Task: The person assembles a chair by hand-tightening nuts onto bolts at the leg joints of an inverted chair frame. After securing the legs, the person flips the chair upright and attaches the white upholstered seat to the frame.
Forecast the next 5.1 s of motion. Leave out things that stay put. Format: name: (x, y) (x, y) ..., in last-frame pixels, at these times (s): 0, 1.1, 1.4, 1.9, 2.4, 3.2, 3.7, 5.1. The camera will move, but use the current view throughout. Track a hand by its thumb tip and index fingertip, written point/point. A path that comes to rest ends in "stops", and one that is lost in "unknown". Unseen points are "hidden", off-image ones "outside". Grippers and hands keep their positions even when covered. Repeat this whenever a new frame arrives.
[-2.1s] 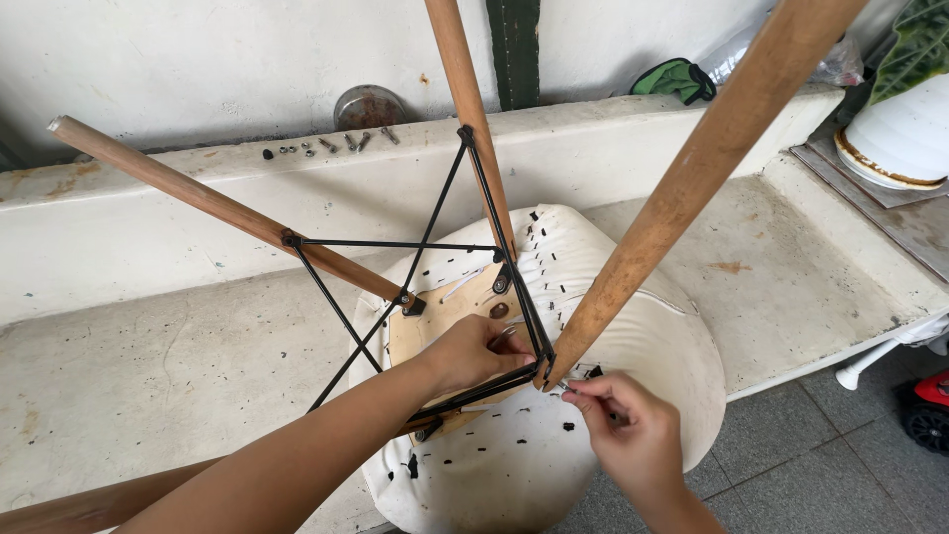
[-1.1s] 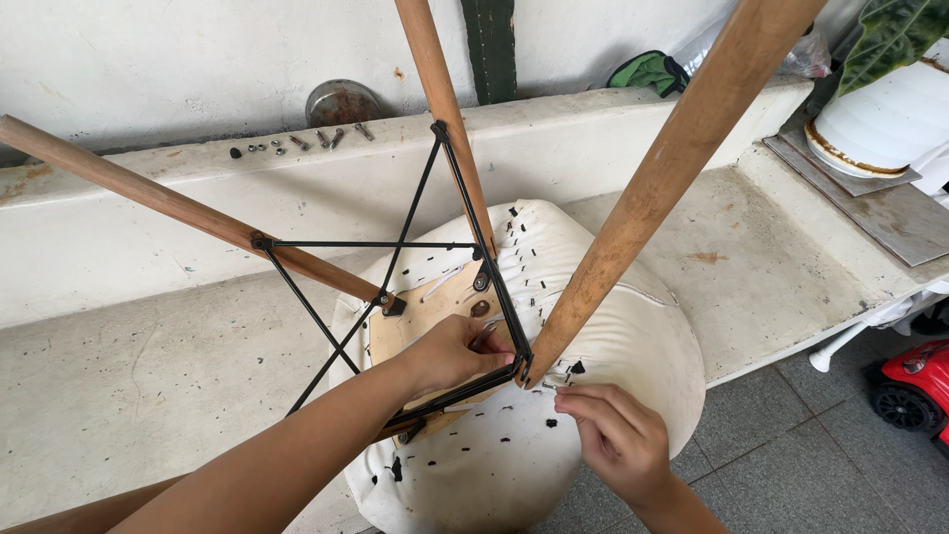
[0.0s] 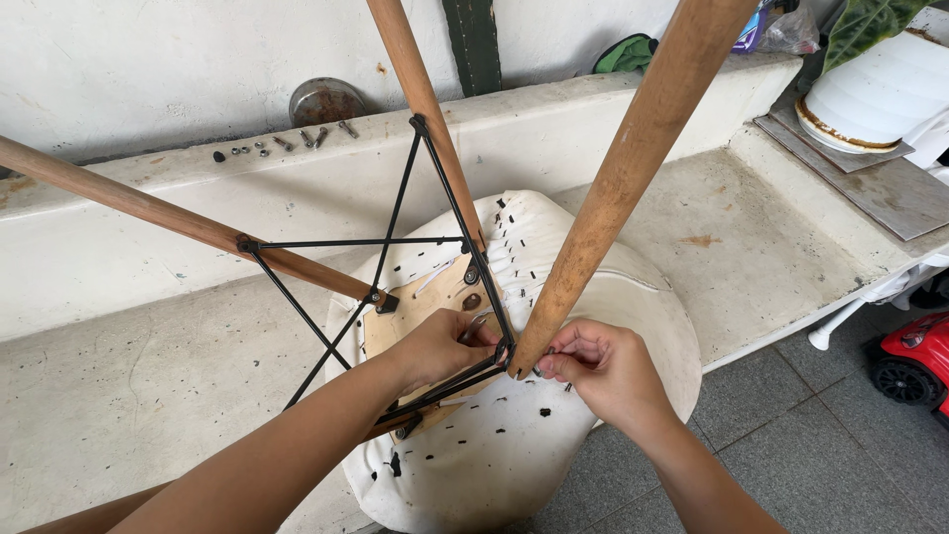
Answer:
small metal hex key: (560, 371) (552, 374) (559, 373) (558, 370) (556, 374) (544, 378) (542, 379) (550, 368)
small flat metal wrench: (477, 322) (473, 326) (472, 325) (477, 341) (490, 350) (484, 323) (478, 335) (491, 351)
left hand: (501, 355)/(495, 355) (493, 359)/(491, 354) (495, 362)/(494, 357) (494, 357)/(491, 352) (507, 357)/(513, 368) (488, 323)/(483, 351) (467, 323)/(457, 325) (482, 352)/(479, 353)
right hand: (548, 363)/(548, 357) (549, 370)/(548, 367) (548, 357)/(550, 354) (551, 359)/(556, 353) (551, 361)/(554, 354) (550, 377)/(549, 376) (550, 379)/(549, 378) (548, 368)/(551, 361)

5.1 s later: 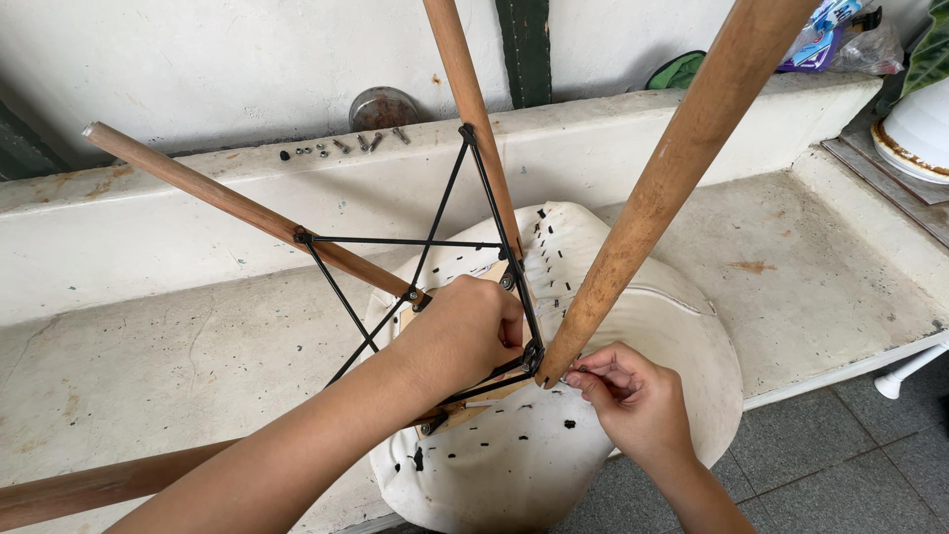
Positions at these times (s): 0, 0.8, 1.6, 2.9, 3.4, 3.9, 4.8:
small flat metal wrench: (519, 350) (515, 353) (513, 361) (509, 371) (513, 368) (517, 341) (529, 316)
left hand: (510, 350)/(508, 351) (506, 361)/(521, 352) (510, 370)/(515, 368) (507, 379)/(523, 375) (513, 376)/(522, 365) (517, 357)/(528, 349) (521, 343)/(537, 332)

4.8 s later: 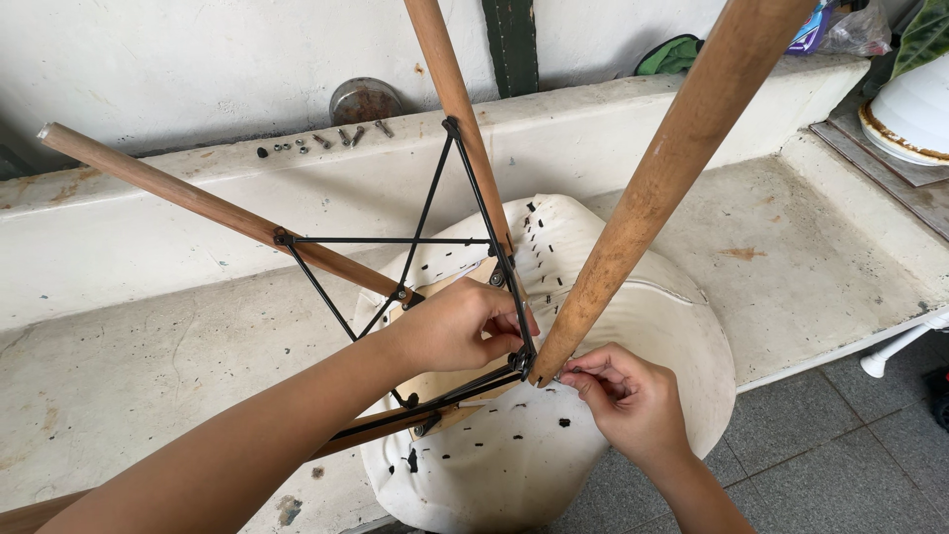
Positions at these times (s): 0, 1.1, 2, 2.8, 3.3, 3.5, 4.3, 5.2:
small metal hex key: (566, 375) (565, 383) (561, 388) (560, 389) (566, 393) (566, 396) (584, 381) (583, 385)
right hand: (572, 377)/(573, 370) (573, 378)/(572, 376) (566, 415)/(554, 414) (565, 412)/(555, 411) (557, 424)/(559, 417) (562, 425)/(556, 423) (588, 377)/(584, 371) (578, 364)/(576, 359)

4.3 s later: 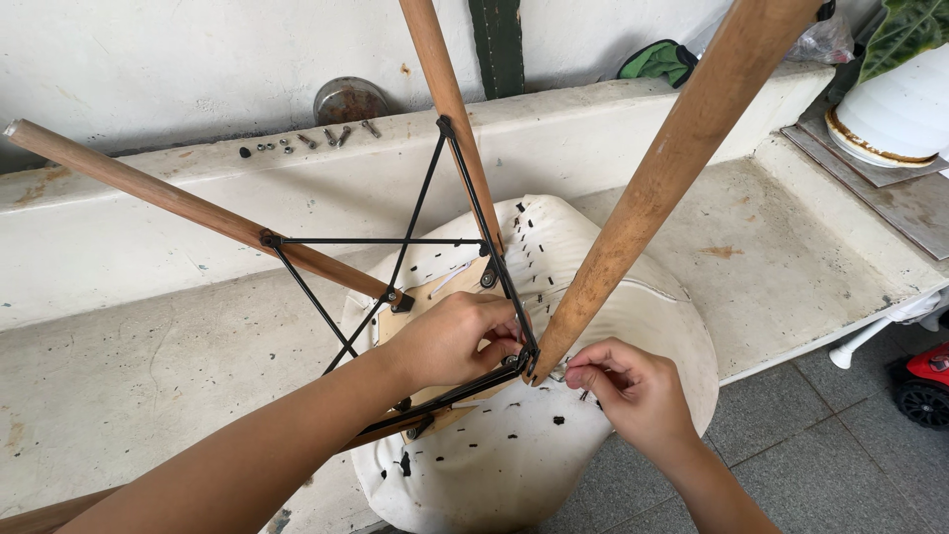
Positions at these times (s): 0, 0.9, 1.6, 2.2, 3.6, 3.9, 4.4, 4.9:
small metal hex key: (574, 377) (573, 380) (554, 384) (551, 390) (560, 378) (552, 388) (551, 389) (560, 381)
right hand: (578, 372)/(574, 366) (568, 360)/(566, 355) (562, 391)/(557, 388) (553, 424)/(543, 415) (569, 378)/(565, 372) (562, 399)/(555, 399) (542, 418)/(540, 419) (564, 394)/(567, 393)

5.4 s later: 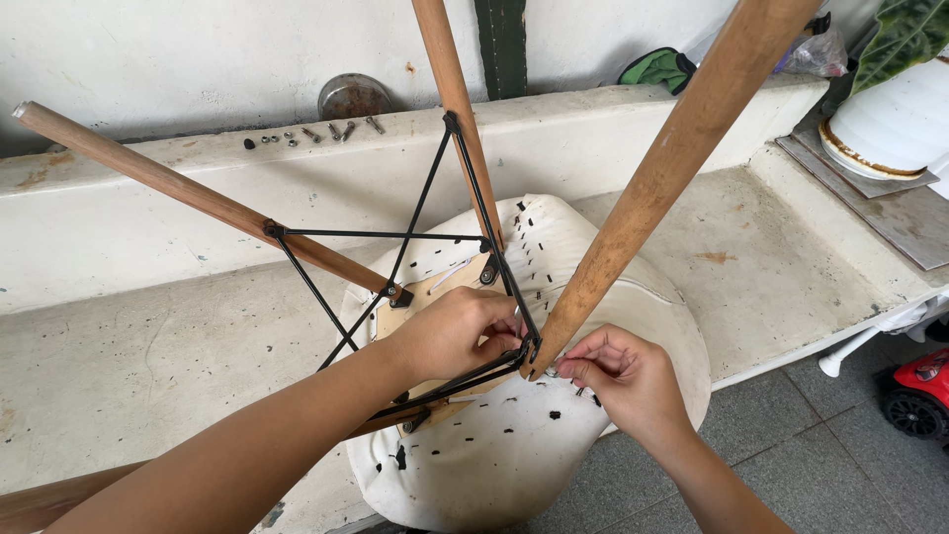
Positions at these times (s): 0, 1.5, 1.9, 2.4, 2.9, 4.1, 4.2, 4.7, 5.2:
small metal hex key: (571, 375) (553, 381) (553, 380) (551, 381) (551, 381) (551, 381) (551, 380) (548, 384) (562, 379)
right hand: (570, 365)/(571, 359) (554, 394)/(557, 392) (554, 392)/(556, 391) (554, 394)/(558, 392) (551, 395)/(557, 394) (553, 395)/(557, 394) (553, 396)/(555, 397) (552, 424)/(538, 414) (571, 387)/(576, 383)

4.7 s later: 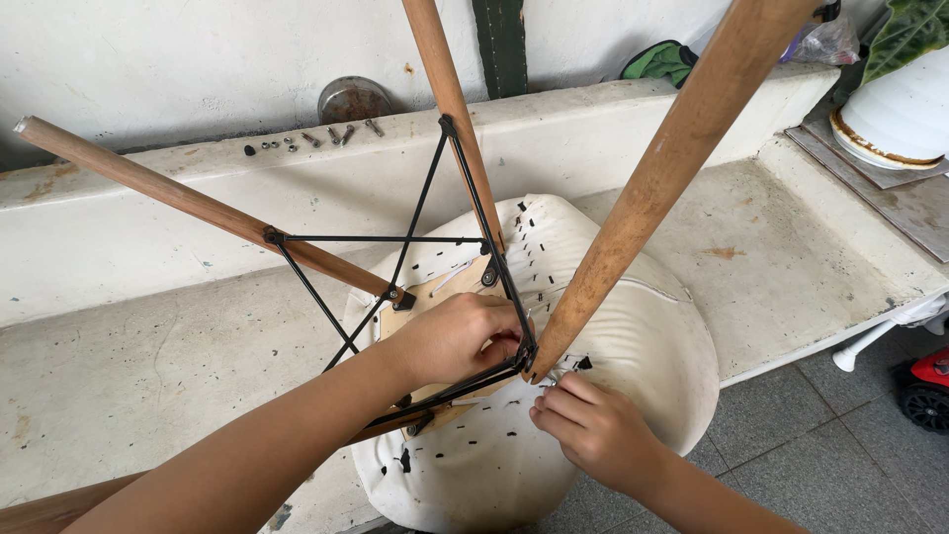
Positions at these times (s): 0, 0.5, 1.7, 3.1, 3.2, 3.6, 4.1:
small metal hex key: (550, 384) (565, 379) stops
right hand: (555, 424)/(540, 415) (574, 387)/(579, 382) (570, 363)/(573, 360) stops

